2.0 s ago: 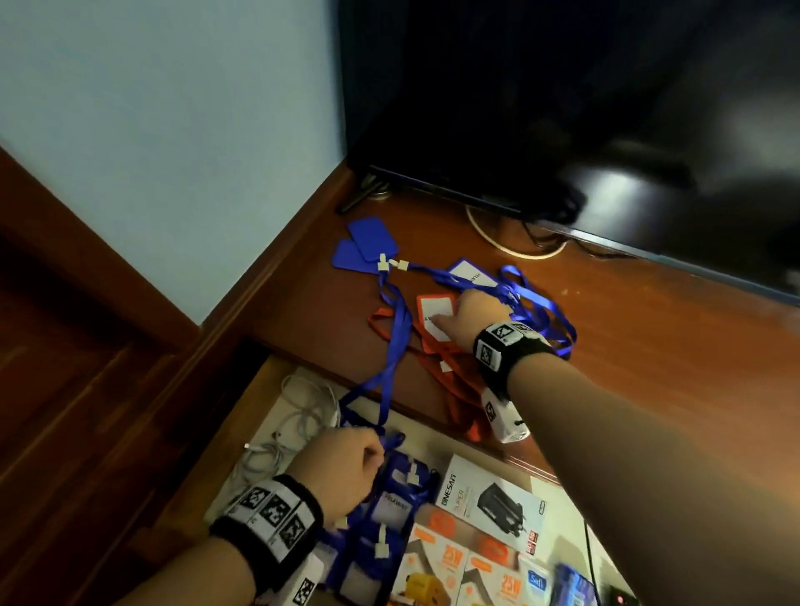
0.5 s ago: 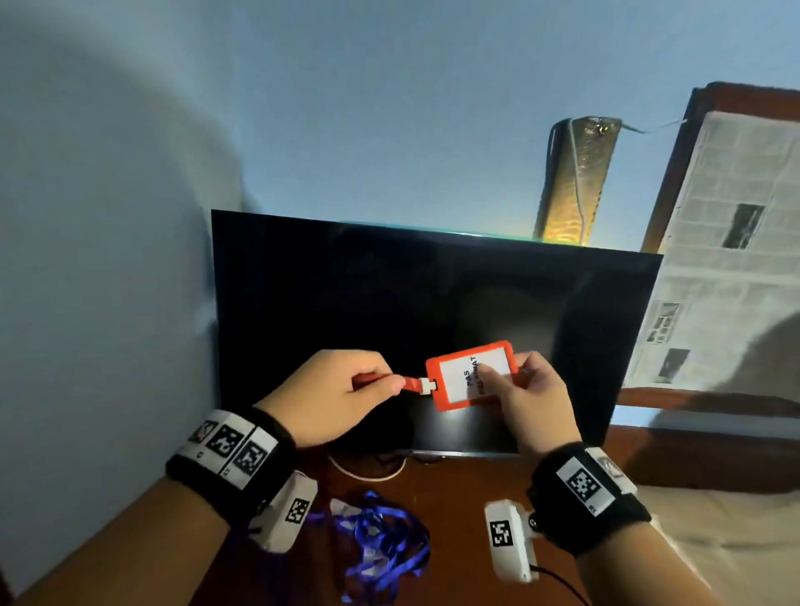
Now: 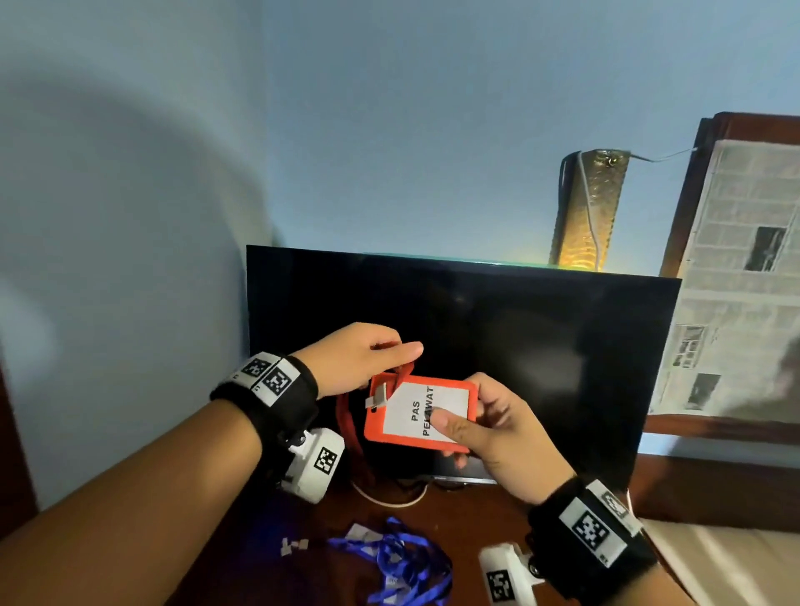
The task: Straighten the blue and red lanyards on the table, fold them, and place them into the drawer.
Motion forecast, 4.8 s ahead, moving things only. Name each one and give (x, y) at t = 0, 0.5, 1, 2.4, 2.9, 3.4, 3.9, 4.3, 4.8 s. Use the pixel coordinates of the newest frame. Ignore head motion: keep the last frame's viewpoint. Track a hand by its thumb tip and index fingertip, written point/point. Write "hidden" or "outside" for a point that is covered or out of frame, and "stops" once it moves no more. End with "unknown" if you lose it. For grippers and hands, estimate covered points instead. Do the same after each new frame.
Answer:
red lanyard with badge holder: (420, 414) (461, 372) (413, 427) outside outside outside outside stops
blue lanyard with badge holder: (275, 526) (275, 526) (275, 526) (275, 526) (275, 526) (275, 526) (275, 526) (273, 526) (325, 545)
left hand: (420, 346)/(393, 372) (397, 438)/(390, 460) (370, 415)/(361, 440) outside outside outside outside outside (301, 511)/(285, 467)
right hand: (438, 415)/(451, 414) (464, 383)/(492, 394) (430, 438)/(451, 439) outside outside outside outside/(311, 586) (305, 598)/(313, 596) (328, 453)/(323, 456)

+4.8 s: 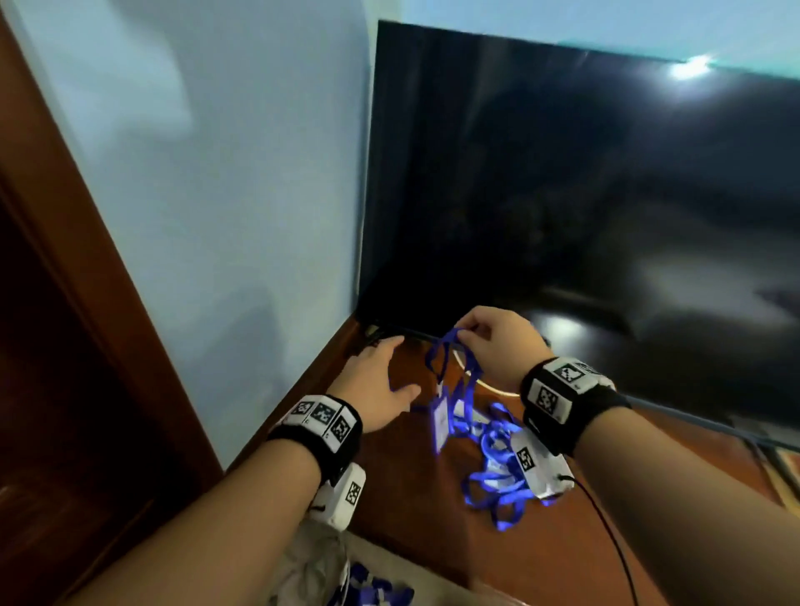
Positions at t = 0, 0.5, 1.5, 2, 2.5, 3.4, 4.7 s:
blue lanyard with badge holder: (439, 422) (512, 368) (701, 207) outside (635, 433) (603, 435) outside
left hand: (420, 386)/(403, 334) (537, 360)/(528, 361) (619, 333)/(654, 256) (744, 370)/(683, 380) (564, 405)/(535, 439) (536, 484)/(532, 503) (369, 605)/(364, 601)
right hand: (462, 333)/(456, 334) (631, 215)/(624, 223) outside outside (774, 521)/(741, 495) (676, 491)/(664, 488) outside

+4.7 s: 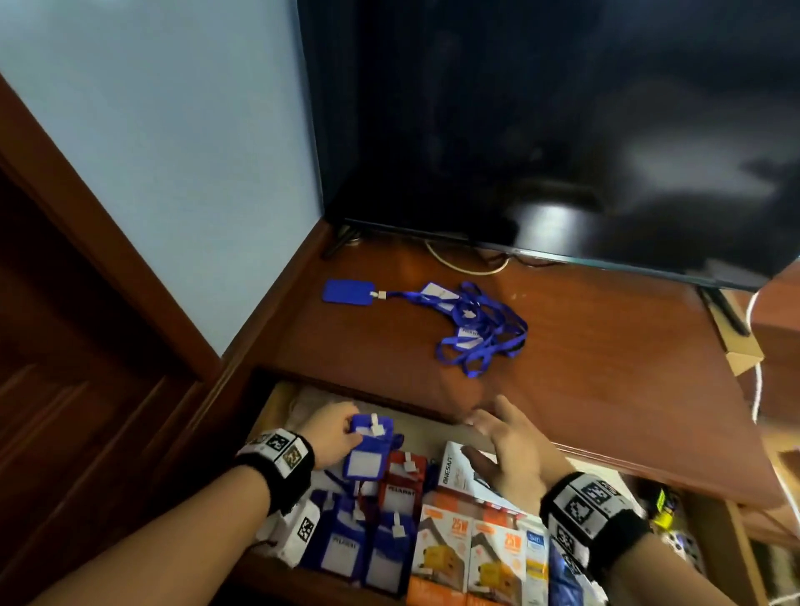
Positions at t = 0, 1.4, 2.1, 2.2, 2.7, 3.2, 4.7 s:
blue lanyard with badge holder: (369, 447) (365, 472) stops
blue lanyard with badge holder: (348, 292) (332, 297) (430, 225) (466, 186) (714, 88) (545, 212) (583, 260)
left hand: (359, 438)/(355, 437) (298, 362)/(300, 364) (392, 321)/(391, 287) (443, 304)/(438, 258) (515, 156)/(521, 177) (569, 132)/(489, 126) (473, 341)/(462, 372)
right hand: (465, 450)/(456, 428) (350, 311)/(350, 294) (449, 257)/(461, 216) (477, 222)/(511, 137) (724, 99)/(735, 117) (548, 234)/(563, 238) (580, 286)/(604, 308)

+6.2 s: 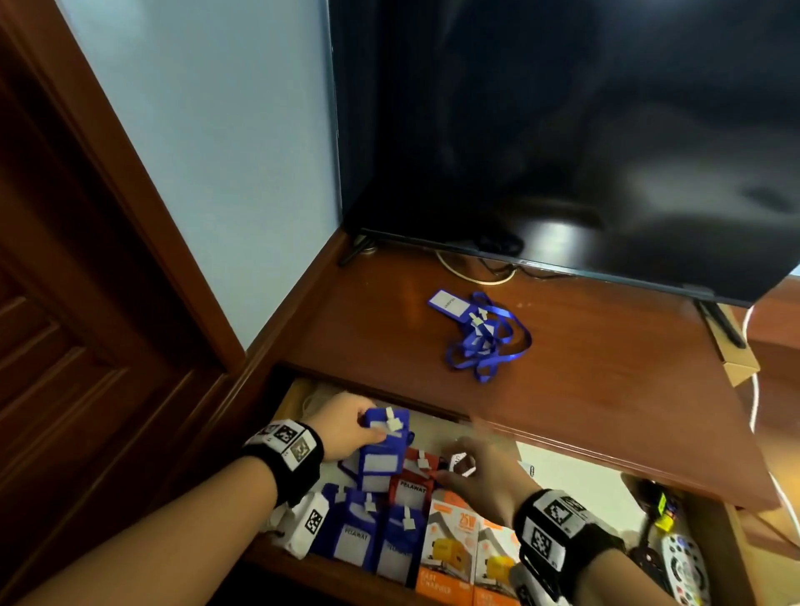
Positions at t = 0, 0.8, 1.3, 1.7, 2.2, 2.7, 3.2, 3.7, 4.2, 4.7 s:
blue lanyard with badge holder: (451, 305) (451, 305) (445, 302) (425, 291) (493, 262) (540, 242) (596, 215) (620, 197) (684, 226) (585, 236)
left hand: (387, 432)/(375, 436) (373, 450)/(372, 440) (337, 421)/(337, 416) (351, 331)/(351, 319) (464, 247)/(467, 238) (529, 216)/(523, 220) (501, 251)/(537, 190) (612, 276)/(613, 217) (628, 281)/(598, 308) (530, 243)/(506, 265)
right hand: (435, 469)/(442, 453) (457, 355)/(454, 349) (444, 321)/(458, 304) (430, 317)/(436, 282) (505, 242)/(512, 194) (556, 242)/(570, 264) (638, 186)/(625, 187) (673, 166)/(656, 168) (675, 218)/(685, 221) (626, 241)/(636, 234)

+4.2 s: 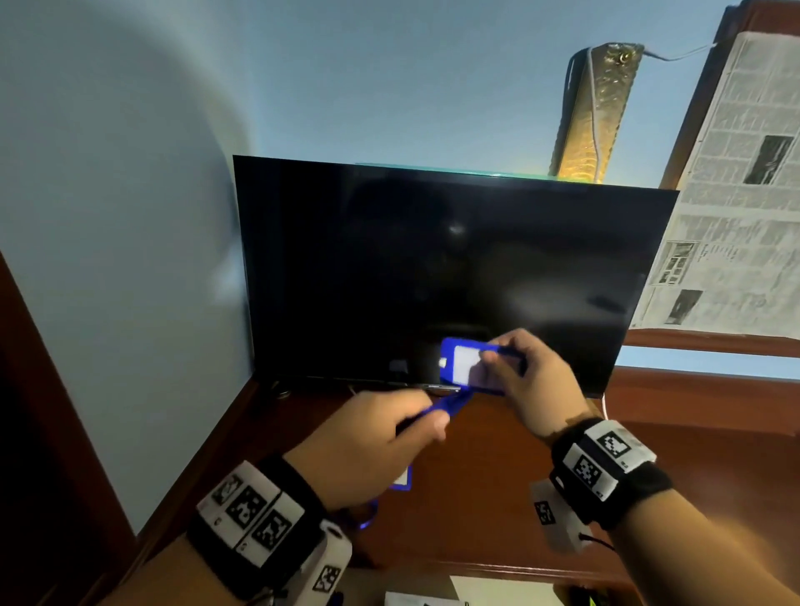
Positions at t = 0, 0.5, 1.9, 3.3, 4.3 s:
blue lanyard with badge holder: (480, 366) (427, 378) (394, 447) outside outside
left hand: (444, 412)/(435, 433) (396, 386)/(382, 405) (386, 438)/(377, 430) (355, 602)/(357, 595) outside/(349, 599)
right hand: (485, 356)/(490, 358) (446, 382)/(453, 376) (399, 443)/(402, 438) (419, 593)/(418, 589) (387, 470)/(420, 458)

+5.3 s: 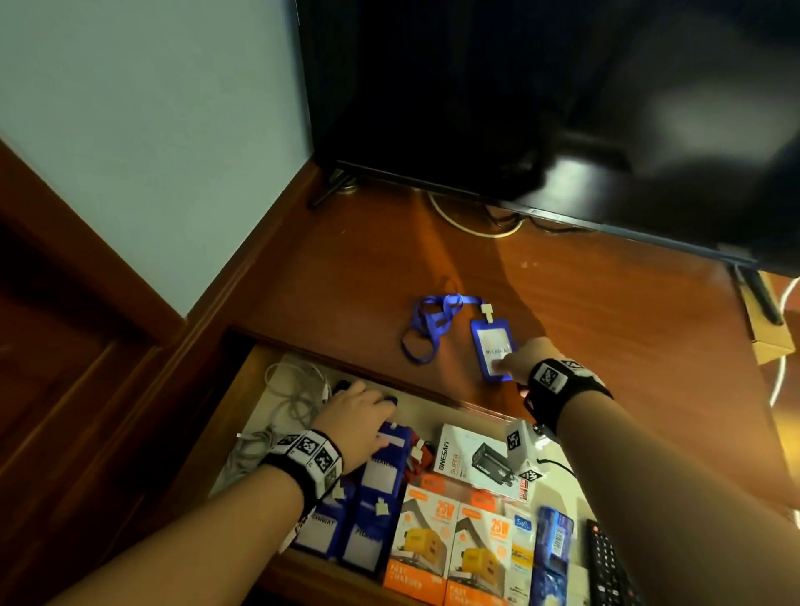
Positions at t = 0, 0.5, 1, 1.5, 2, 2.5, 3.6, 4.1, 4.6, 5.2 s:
blue lanyard with badge holder: (495, 350) (506, 389) (527, 381) outside (657, 263) outside (545, 292) (393, 401) (341, 442) (343, 438)
left hand: (391, 432)/(394, 407) (392, 348)/(399, 340) (428, 370)/(468, 299) (576, 239)/(584, 268) outside (649, 255)/(593, 301) (451, 292)/(438, 273) (366, 347)/(349, 314) (347, 407)/(357, 402) (347, 410)/(360, 402)
right hand: (482, 371)/(518, 367) (499, 402)/(547, 404) (531, 385)/(537, 375) outside (642, 260)/(672, 244) outside (541, 295)/(560, 277) (411, 402)/(428, 382) (399, 476)/(400, 470) (426, 468)/(423, 467)

